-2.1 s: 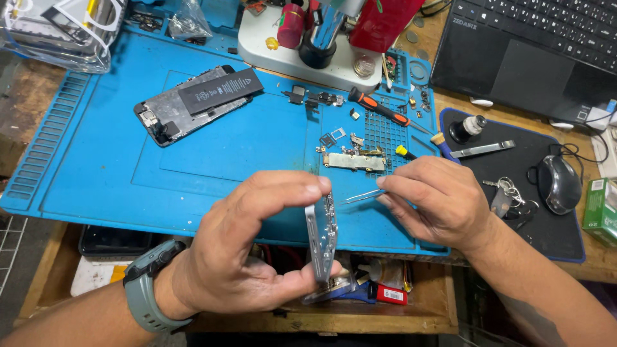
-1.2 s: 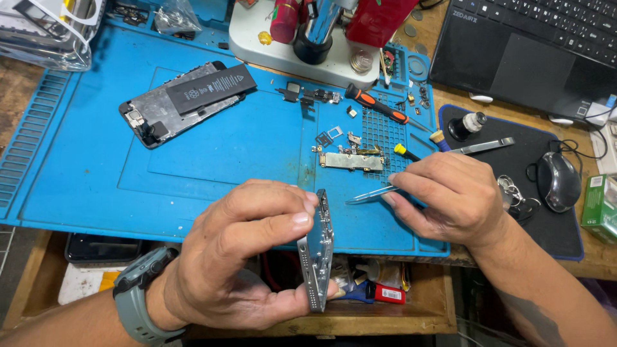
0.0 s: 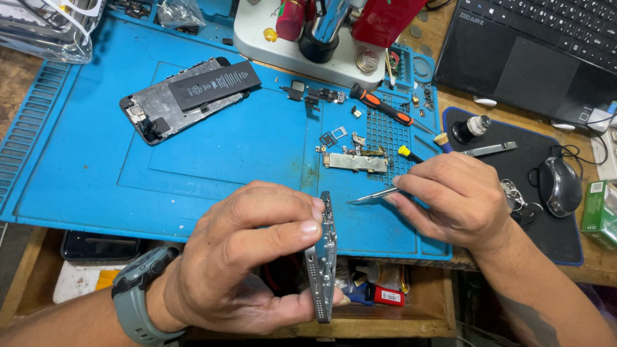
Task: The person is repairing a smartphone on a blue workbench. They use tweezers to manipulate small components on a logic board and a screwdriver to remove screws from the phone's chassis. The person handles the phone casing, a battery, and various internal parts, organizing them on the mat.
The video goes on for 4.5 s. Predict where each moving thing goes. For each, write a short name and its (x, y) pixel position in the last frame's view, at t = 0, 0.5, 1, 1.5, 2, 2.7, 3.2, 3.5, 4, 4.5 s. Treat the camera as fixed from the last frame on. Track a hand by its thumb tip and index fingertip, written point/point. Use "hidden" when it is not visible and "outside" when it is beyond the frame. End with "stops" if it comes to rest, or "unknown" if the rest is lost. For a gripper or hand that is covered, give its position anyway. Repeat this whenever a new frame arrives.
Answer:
metal phone chassis: (321, 258) (320, 259) (321, 259) (321, 259) (320, 258) (318, 212) (315, 208) (304, 184) (297, 176) (299, 177)
curved metal tweezers: (388, 192) (386, 191) (397, 156) (396, 157) (397, 168) (377, 193) (378, 188) (374, 190) (368, 196) (366, 199)
left hand: (342, 297)/(315, 232) (342, 297)/(315, 232) (343, 297)/(313, 232) (342, 296)/(314, 230) (342, 297)/(313, 228) (324, 257)/(304, 163) (323, 252)/(302, 158) (305, 206)/(289, 118) (287, 171)/(280, 107) (293, 178)/(281, 105)
right hand: (387, 190)/(401, 180) (385, 190)/(397, 180) (398, 160)/(412, 151) (397, 163)/(411, 151) (397, 169)/(414, 159) (378, 197)/(387, 187) (381, 194)/(389, 184) (380, 194)/(386, 185) (379, 202)/(379, 190) (377, 206)/(374, 193)

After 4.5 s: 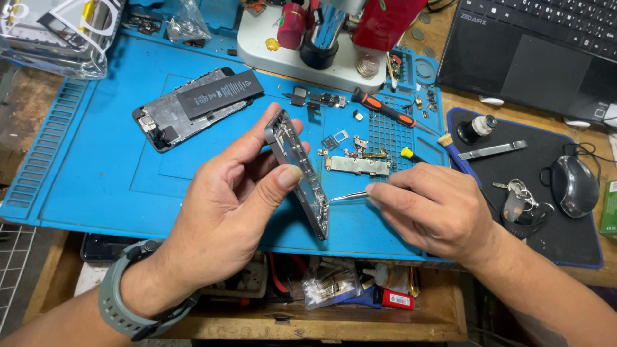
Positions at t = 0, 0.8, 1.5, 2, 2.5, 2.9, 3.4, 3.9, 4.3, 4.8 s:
metal phone chassis: (298, 173) (297, 172) (297, 172) (298, 171) (299, 172) (303, 174) (314, 185) stops
curved metal tweezers: (366, 195) (366, 193) (368, 189) (369, 189) (370, 193) (370, 193) (375, 183) (375, 184) (373, 187) (370, 202)
left hand: (291, 174)/(280, 106) (293, 175)/(280, 105) (292, 175)/(279, 106) (293, 177)/(279, 104) (298, 185)/(281, 104) (304, 198)/(286, 107) (318, 229)/(305, 125) (316, 234)/(303, 132) stops
right hand: (378, 202)/(374, 188) (379, 200)/(372, 187) (380, 195)/(374, 182) (380, 194)/(376, 183) (381, 197)/(379, 186) (381, 197)/(379, 184) (384, 189)/(385, 178) (379, 184)/(388, 174) (377, 189)/(384, 180) (374, 204)/(383, 191)

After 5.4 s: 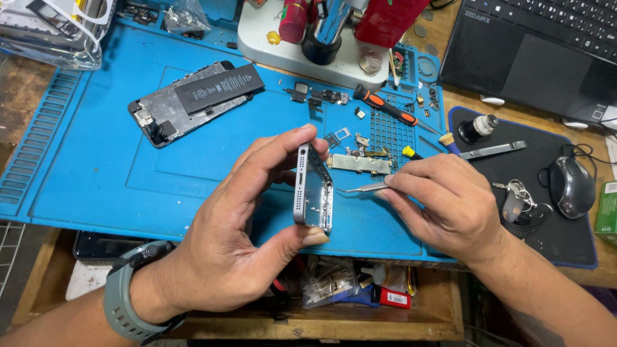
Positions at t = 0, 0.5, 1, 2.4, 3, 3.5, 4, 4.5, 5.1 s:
metal phone chassis: (313, 188) (314, 187) (315, 186) (323, 239) (324, 239) (323, 241) (332, 242) stops
curved metal tweezers: (378, 187) (375, 189) (374, 204) (375, 198) (377, 194) (376, 201) (387, 185) (376, 192) (381, 202)
left hand: (318, 236)/(311, 129) (318, 234)/(310, 129) (319, 232)/(309, 134) (321, 286)/(324, 259) (318, 278)/(323, 270) (323, 279)/(325, 277) (330, 304)/(339, 318) (326, 299)/(335, 312) (322, 298)/(336, 316)
right hand: (380, 192)/(392, 182) (376, 193)/(387, 182) (377, 207)/(386, 197) (375, 203)/(385, 188) (379, 197)/(388, 185) (376, 202)/(387, 189) (389, 184)/(402, 176) (381, 195)/(387, 183) (384, 200)/(394, 189)

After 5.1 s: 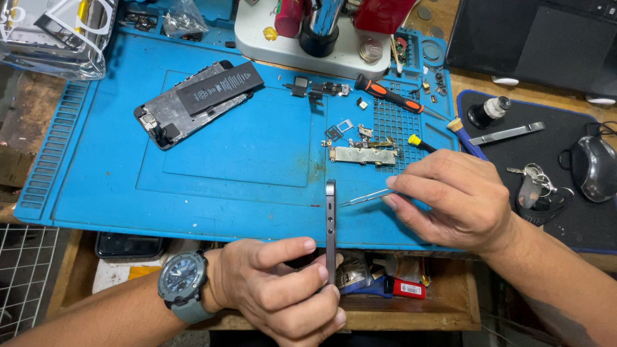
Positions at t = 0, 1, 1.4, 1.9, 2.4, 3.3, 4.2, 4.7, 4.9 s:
metal phone chassis: (331, 241) (325, 244) (341, 229) (352, 240) (355, 236) stops
curved metal tweezers: (381, 194) (379, 206) (401, 178) (398, 285) (426, 273) (423, 287) stops
left hand: (323, 291)/(336, 309) (333, 295)/(341, 305) (361, 274)/(373, 254) (342, 271)/(328, 199) (288, 237)/(301, 221) (297, 242)/(303, 228) (319, 255)/(308, 245) (318, 252)/(306, 245) (316, 255)/(312, 244)
right hand: (385, 192)/(393, 181) (382, 205)/(392, 192) (404, 181)/(420, 166) (374, 281)/(412, 254) (395, 247)/(433, 245) (401, 260)/(408, 241) (395, 249)/(414, 233) stops

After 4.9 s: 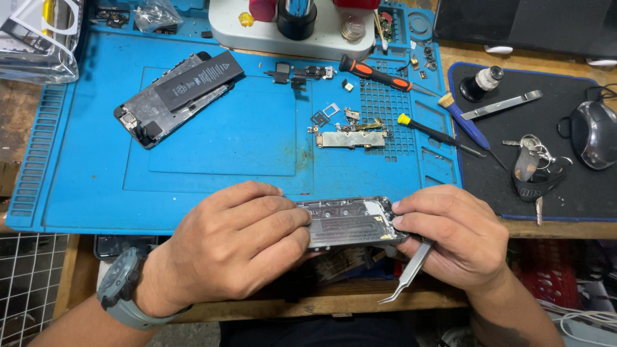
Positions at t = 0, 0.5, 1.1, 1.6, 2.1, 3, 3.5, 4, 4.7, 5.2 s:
metal phone chassis: (345, 223) (346, 223) (346, 221) (346, 222) (346, 222) (345, 217) (347, 218) (347, 236) (346, 245) (355, 246)
curved metal tweezers: (415, 265) (415, 266) (420, 266) (419, 268) (418, 268) (418, 267) (398, 286) (384, 293) (379, 308) (389, 313)
left hand: (301, 243)/(296, 233) (304, 241)/(301, 227) (317, 241)/(288, 232) (314, 244)/(292, 231) (316, 245)/(296, 231) (312, 238)/(294, 220) (314, 236)/(303, 205) (325, 262)/(332, 241) (328, 264)/(322, 251) (333, 259)/(339, 241)
right hand: (385, 234)/(403, 216) (385, 233)/(403, 217) (387, 231)/(414, 213) (386, 233)/(412, 216) (386, 234)/(412, 218) (384, 235)/(411, 219) (388, 254)/(380, 243) (383, 256)/(371, 242) (372, 254)/(357, 239) (372, 255)/(363, 237)

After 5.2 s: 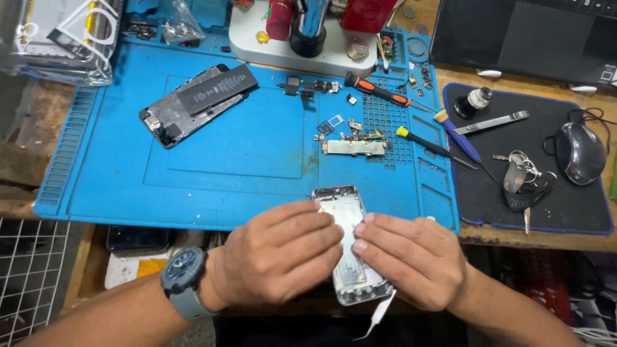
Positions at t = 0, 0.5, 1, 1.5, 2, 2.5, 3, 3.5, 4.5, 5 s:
metal phone chassis: (351, 245) (342, 225) (344, 218) (346, 221) (348, 225) (356, 216) (353, 218) (353, 218) (362, 187) (337, 201)
curved metal tweezers: (382, 308) (365, 318) (365, 314) (364, 314) (405, 293) (416, 304) (416, 307) (416, 311) (430, 237) (453, 192)
left hand: (331, 256)/(336, 239) (338, 236)/(317, 158) (344, 236)/(308, 137) (341, 235)/(301, 132) (330, 255)/(331, 239) (343, 263)/(350, 245) (342, 262)/(352, 249) (345, 264)/(355, 250) (324, 218)/(322, 156) (312, 230)/(301, 173)
right hand: (366, 256)/(358, 237) (331, 266)/(345, 232) (334, 262)/(350, 231) (332, 263)/(349, 235) (364, 247)/(387, 194) (367, 289)/(379, 204) (368, 288)/(372, 218) (365, 306)/(375, 220) (393, 194)/(413, 148) (400, 207)/(469, 134)

